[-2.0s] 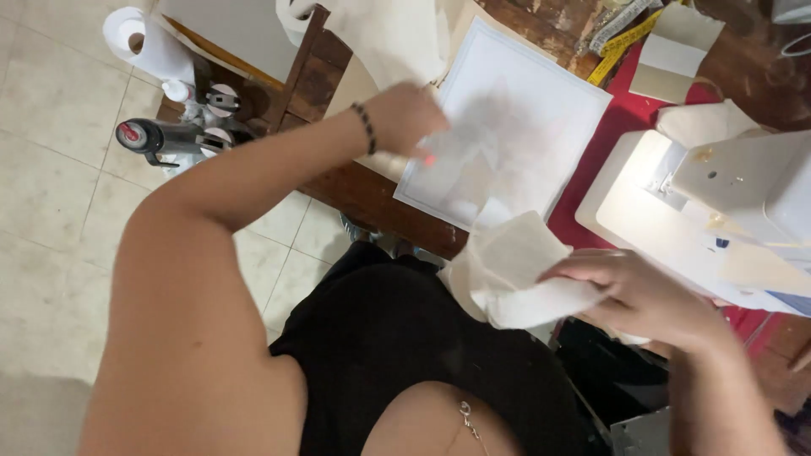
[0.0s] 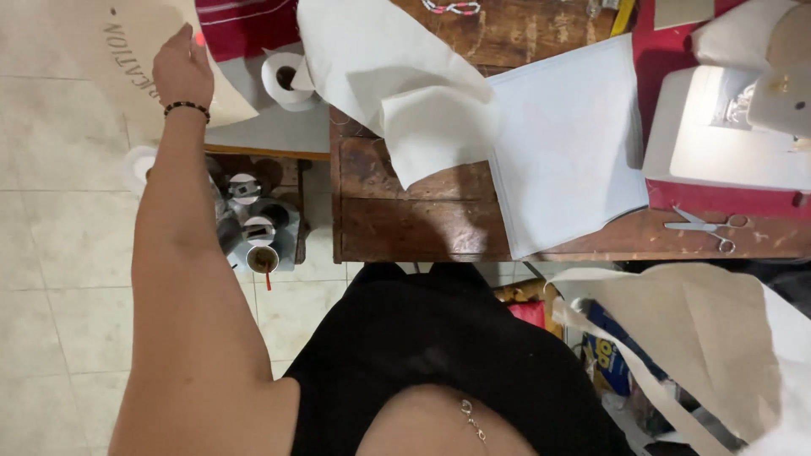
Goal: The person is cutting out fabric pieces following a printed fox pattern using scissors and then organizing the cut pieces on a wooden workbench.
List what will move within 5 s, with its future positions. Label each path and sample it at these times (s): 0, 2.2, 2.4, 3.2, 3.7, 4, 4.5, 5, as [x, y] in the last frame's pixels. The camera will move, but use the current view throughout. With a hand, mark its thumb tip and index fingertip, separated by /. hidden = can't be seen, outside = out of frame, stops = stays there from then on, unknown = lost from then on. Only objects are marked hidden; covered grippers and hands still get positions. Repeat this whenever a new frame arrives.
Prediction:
brown FABRICATION paper template: [133, 57] [311, 162] stops
fox print panel: [566, 146] hidden [248, 196] [483, 164] [500, 165] [488, 156] [511, 157] [527, 149]
large off-white fabric piece: [399, 82] [491, 143] [481, 157] [478, 263] stops

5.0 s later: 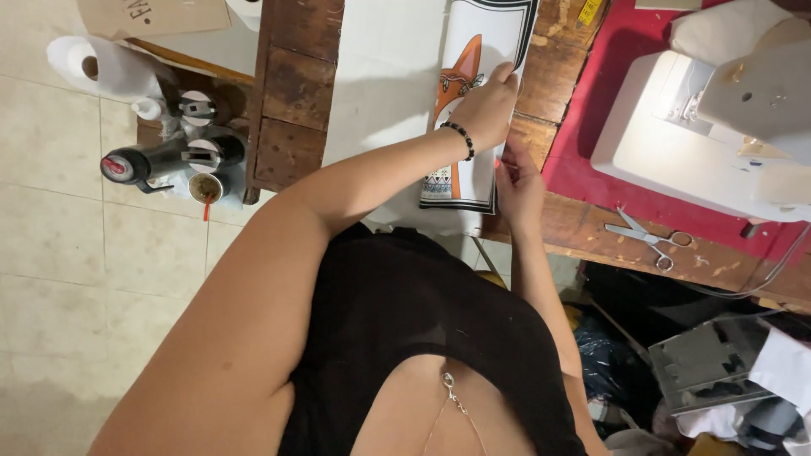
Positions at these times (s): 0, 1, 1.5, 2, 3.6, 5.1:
fox print panel: [475, 108] [454, 129] stops
large off-white fabric piece: [393, 89] [320, 107] [291, 158] [338, 134] [362, 114] [379, 121]
left hand: [493, 110]/[505, 101] [332, 203]/[317, 167] [328, 197]/[321, 168] [322, 201]/[328, 186] [324, 185]/[313, 152] [312, 204]/[304, 214]
right hand: [500, 164]/[505, 134] [424, 92]/[414, 84] unknown

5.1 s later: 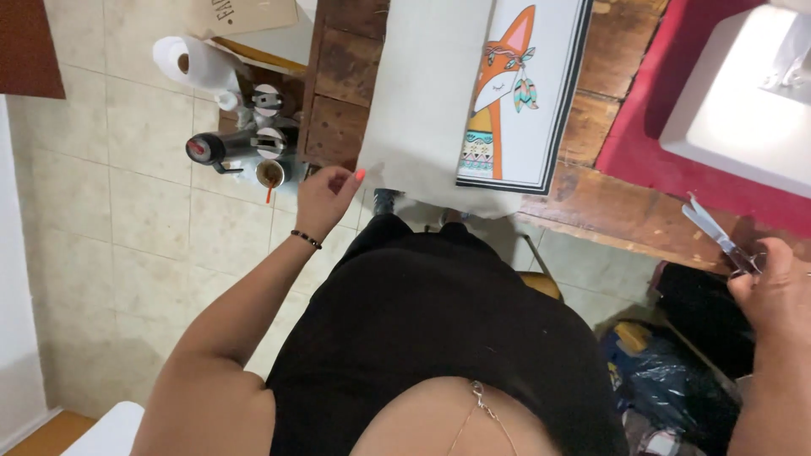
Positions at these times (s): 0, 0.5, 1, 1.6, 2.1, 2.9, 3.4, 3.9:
large off-white fabric piece: [431, 89] [437, 137] [445, 147] [441, 144] [439, 144] [440, 141] [456, 48] [456, 48]
metal scissors: [725, 243] [511, 266] [385, 244] [385, 242] [377, 218] [379, 213] [561, 225] [616, 150]
left hand: [362, 175]/[355, 185] [371, 179]/[378, 186] [380, 183]/[382, 190] [371, 185]/[375, 191] [366, 183]/[368, 187] [366, 184]/[370, 187] [369, 172]/[358, 152] [491, 89]/[483, 33]
right hand: [740, 274]/[760, 241] [472, 290]/[481, 288] [363, 269]/[371, 269] [366, 273]/[375, 275] [352, 241]/[360, 248] [353, 235]/[362, 244] [528, 251]/[558, 244] [621, 174]/[642, 159]

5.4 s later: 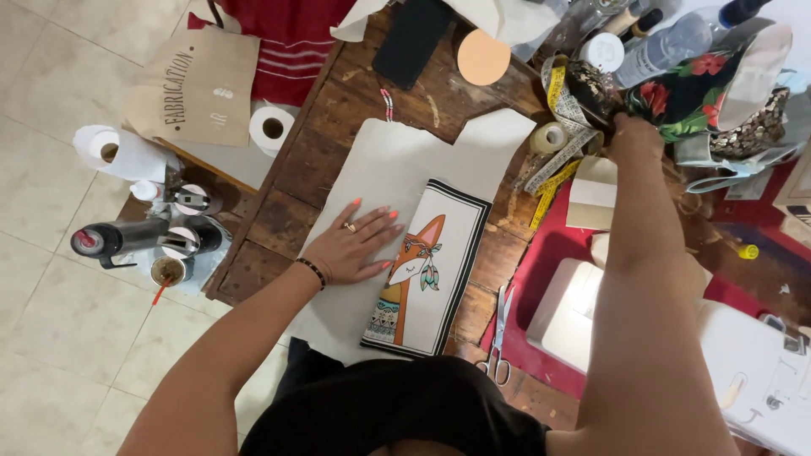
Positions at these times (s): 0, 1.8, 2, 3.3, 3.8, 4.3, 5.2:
long wooden ruler: hidden [325, 181] [287, 167] [278, 185] [300, 178] [315, 178] [321, 174]
small beige fabric rectangle with white band: [592, 196] [592, 196] [592, 196] [592, 196] [592, 196] [600, 206] [494, 314]
black floral fabric: [678, 91] [701, 95] [701, 95] [690, 96] [686, 124] hidden hidden
left hand: [388, 263]/[403, 224] [299, 286]/[301, 291] [292, 290]/[294, 295] [285, 313]/[289, 309] [296, 301]/[299, 297] [311, 303]/[313, 300] [318, 303]/[321, 300]
right hand: [607, 140]/[618, 125] [609, 49]/[588, 43] [589, 99]/[579, 93] [632, 177]/[649, 160] [586, 117]/[633, 89] [567, 167]/[596, 169] [511, 288]/[512, 278]

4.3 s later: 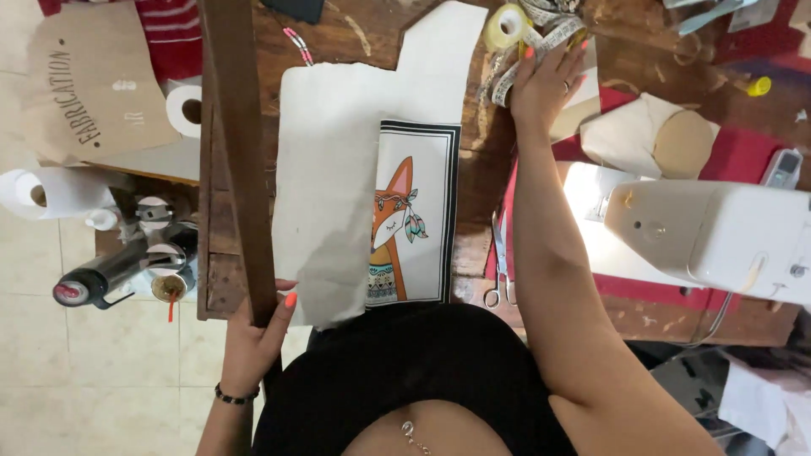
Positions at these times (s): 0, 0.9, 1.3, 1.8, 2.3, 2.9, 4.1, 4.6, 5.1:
long wooden ruler: [243, 165] [245, 160] [273, 140] [274, 179] [277, 173] [291, 147] [266, 230] [296, 219] [293, 209]
small beige fabric rectangle with white band: [577, 91] [485, 252] [667, 289] [750, 118] [681, 127] stops
small rounded cream fabric scrap: [627, 133] [627, 133] [627, 133] [627, 133] [609, 133] [618, 143] [648, 147] stops
left hand: [291, 298]/[295, 290] [296, 298]/[301, 290] [316, 306]/[315, 299] [312, 332]/[314, 319] [318, 298]/[318, 290] [319, 269]/[320, 265] [300, 311]/[247, 288] [307, 294]/[268, 263] [299, 293]/[286, 268]
right hand: [533, 50]/[567, 40] [494, 217]/[494, 203] [685, 281]/[699, 279] [732, 100]/[741, 86] [607, 150]/[606, 119] [629, 152]/[609, 135] [454, 304]/[450, 279] [334, 303]/[322, 261] [330, 167]/[321, 155]

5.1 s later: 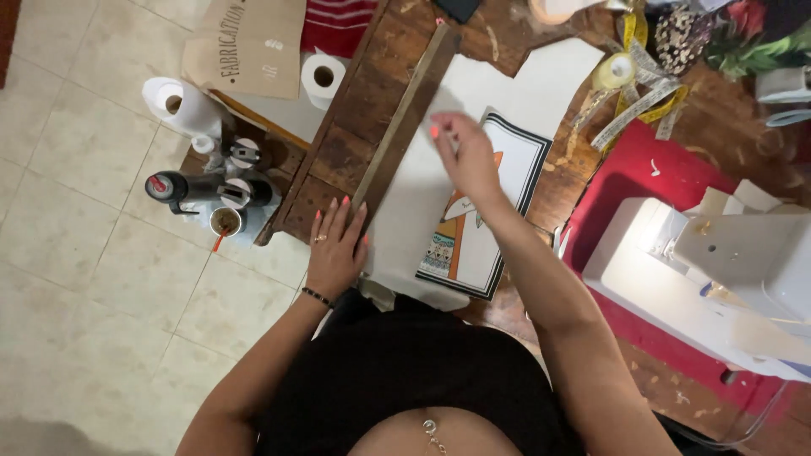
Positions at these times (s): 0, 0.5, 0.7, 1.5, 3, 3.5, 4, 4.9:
irregular cream fabric offcut: hidden outside outside [391, 102] [486, 183] [533, 104] [580, 25] hidden
left hand: [364, 236]/[366, 205] [351, 254]/[349, 223] [351, 252]/[349, 222] [353, 113]/[338, 79] [501, 195]/[504, 198] unknown
right hand: [437, 131]/[433, 120] [450, 3]/outside outside [433, 153]/[410, 144] [498, 286]/[506, 237] [550, 340]/[556, 319] [744, 386]/[769, 385] [500, 288]/[506, 277]

